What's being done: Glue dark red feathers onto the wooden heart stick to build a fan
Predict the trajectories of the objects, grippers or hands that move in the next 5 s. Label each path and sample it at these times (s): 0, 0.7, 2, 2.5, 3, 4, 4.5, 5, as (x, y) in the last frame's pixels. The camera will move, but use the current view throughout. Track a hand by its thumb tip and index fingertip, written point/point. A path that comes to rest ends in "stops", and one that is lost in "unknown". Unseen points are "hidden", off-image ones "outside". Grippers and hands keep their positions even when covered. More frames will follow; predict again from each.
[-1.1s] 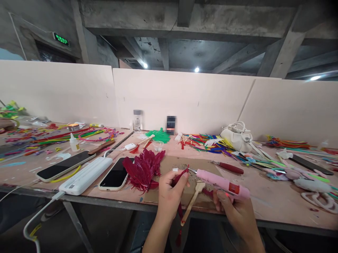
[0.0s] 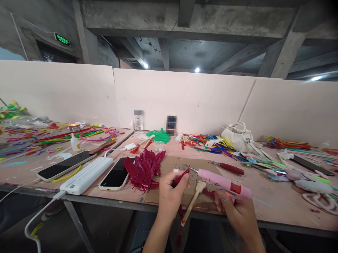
pink hot glue gun: (226, 185) (226, 185) (261, 183) (258, 182) (252, 181) stops
wooden heart stick with red tassel: (194, 200) (194, 200) (194, 200) (194, 200) (194, 200) (189, 178) (181, 183) (188, 180)
dark red feather: (181, 178) (181, 178) (190, 182) (191, 192) (202, 192) hidden (254, 186) (240, 191)
left hand: (188, 173)/(190, 184) (188, 174)/(191, 183) (192, 177)/(192, 183) (191, 184)/(202, 178) (205, 191)/(208, 199) (192, 182)/(193, 187) (186, 174)/(184, 180) (190, 179)/(187, 188)
right hand: (216, 189)/(219, 207) (217, 189)/(219, 207) (251, 184)/(257, 191) unknown

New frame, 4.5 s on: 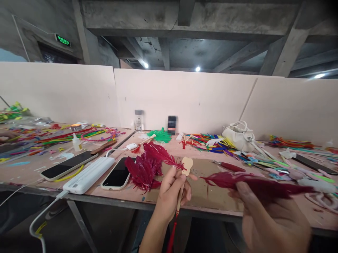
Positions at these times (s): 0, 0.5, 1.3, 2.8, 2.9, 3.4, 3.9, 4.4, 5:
wooden heart stick with red tassel: (183, 183) (190, 179) (189, 180) (194, 181) stops
dark red feather: (256, 186) (242, 190) (240, 192) (236, 186) (233, 185) (239, 192) (240, 191) (240, 191) (233, 187)
left hand: (188, 173)/(185, 180) (192, 179)/(189, 187) (189, 177)/(192, 190) (192, 177)/(193, 193) (192, 176)/(192, 192) (194, 180)/(196, 195) (195, 178)/(196, 196) (192, 180)/(195, 195) (193, 177)/(194, 191)
right hand: (238, 184)/(250, 184) (220, 187)/(233, 182) (216, 187)/(226, 184) (202, 179)/(198, 188) stops

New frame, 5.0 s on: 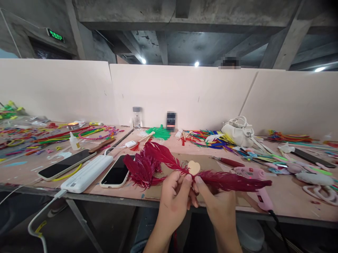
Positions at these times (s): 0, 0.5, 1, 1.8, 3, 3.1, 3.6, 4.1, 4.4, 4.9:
wooden heart stick with red tassel: (192, 177) (187, 175) (177, 170) (189, 175) (177, 172) (176, 172) (188, 175) (191, 177) (186, 174) (185, 173)
dark red feather: (231, 182) (220, 174) (201, 168) (227, 183) (206, 177) (206, 175) (227, 182) (229, 181) (220, 178) (218, 174)
left hand: (192, 173)/(192, 187) (187, 172)/(190, 186) (180, 166)/(179, 176) (189, 171)/(187, 184) (180, 168)/(177, 180) (178, 168)/(175, 179) (187, 171)/(188, 187) (194, 174)/(193, 191) (188, 170)/(188, 186) (185, 169)/(187, 184)
right hand: (198, 176)/(197, 184) (197, 173)/(198, 184) (216, 167)/(218, 173) (193, 174)/(190, 179) (228, 172)/(228, 182) (236, 172)/(233, 182) (191, 184)/(187, 183) (195, 177)/(195, 192) (199, 173)/(199, 185) (191, 173)/(190, 179)

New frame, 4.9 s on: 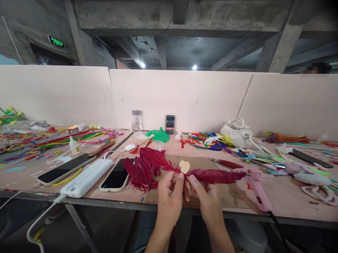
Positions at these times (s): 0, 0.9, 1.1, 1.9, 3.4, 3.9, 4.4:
wooden heart stick with red tassel: (184, 176) (187, 175) (185, 177) (184, 172) (182, 168) (180, 169) (179, 169)
dark red feather: (217, 176) (221, 182) (219, 183) (220, 174) (203, 157) (214, 163) (208, 159)
left hand: (184, 172)/(186, 186) (187, 173)/(187, 188) (188, 172)/(184, 187) (185, 173)/(162, 154) (185, 170)/(178, 168) stops
right hand: (190, 175)/(190, 182) (189, 174)/(188, 176) (187, 176)/(185, 179) (193, 180)/(193, 171) (186, 160)/(184, 159) (206, 162)/(212, 161) (222, 165)/(229, 162)

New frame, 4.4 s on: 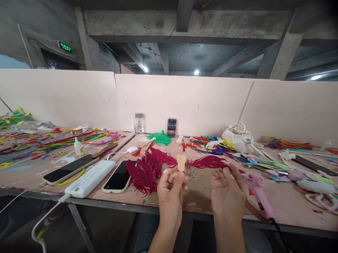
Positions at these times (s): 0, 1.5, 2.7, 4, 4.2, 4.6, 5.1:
wooden heart stick with red tassel: (181, 171) (190, 184) (193, 193) stops
dark red feather: (209, 163) (197, 160) (206, 171) stops
dark red feather: hidden hidden hidden (183, 163) (193, 164) (206, 165) (192, 166)
bunch of dark red feathers: (145, 173) (147, 168) (151, 167) (154, 164) (154, 165) (146, 162) (150, 168)
left hand: (184, 173)/(178, 169) (151, 181)/(146, 176) (145, 171)/(147, 175) (173, 173)/(170, 175) (169, 171)/(167, 170) (156, 166)/(156, 168) (181, 184)/(182, 188)
right hand: (223, 169)/(231, 166) (192, 186)/(200, 202) (178, 182)/(174, 183) (176, 178)/(176, 175) (182, 174)/(182, 172) (192, 171)/(192, 171) (183, 178)/(183, 179)

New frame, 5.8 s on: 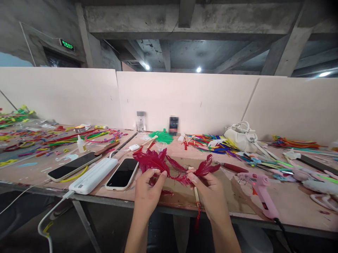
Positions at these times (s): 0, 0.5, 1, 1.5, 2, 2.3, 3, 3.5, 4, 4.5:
wooden heart stick with red tassel: (196, 191) (196, 191) (194, 179) (193, 173) (195, 163) (191, 167) (191, 175) (192, 175) (190, 175) (189, 173)
dark red feather: (210, 170) (210, 170) (210, 170) (209, 170) (220, 158) (216, 147) (210, 167) (210, 168) (208, 168) (206, 168)
dark red feather: (203, 170) (209, 167) (187, 166) (252, 170) (252, 176) (240, 183) (235, 166) (234, 167) (232, 166) (227, 162)
bunch of dark red feathers: (153, 164) (151, 164) (155, 170) stops
left hand: (166, 171)/(164, 179) (153, 169)/(152, 175) (180, 181)/(180, 183) (198, 184)/(193, 180) (195, 166)/(195, 165) (196, 167)/(190, 163) (193, 167)/(192, 172) (194, 168)/(195, 172) (194, 167)/(190, 177) (193, 165)/(189, 179)
right hand: (188, 171)/(187, 172) (196, 167)/(191, 165) (187, 182)/(182, 179) (235, 177)/(237, 176) (233, 183)/(236, 181) (226, 190)/(228, 185) (220, 167)/(225, 166) (218, 166)/(223, 169) (217, 167)/(221, 169) (216, 164)/(221, 165)

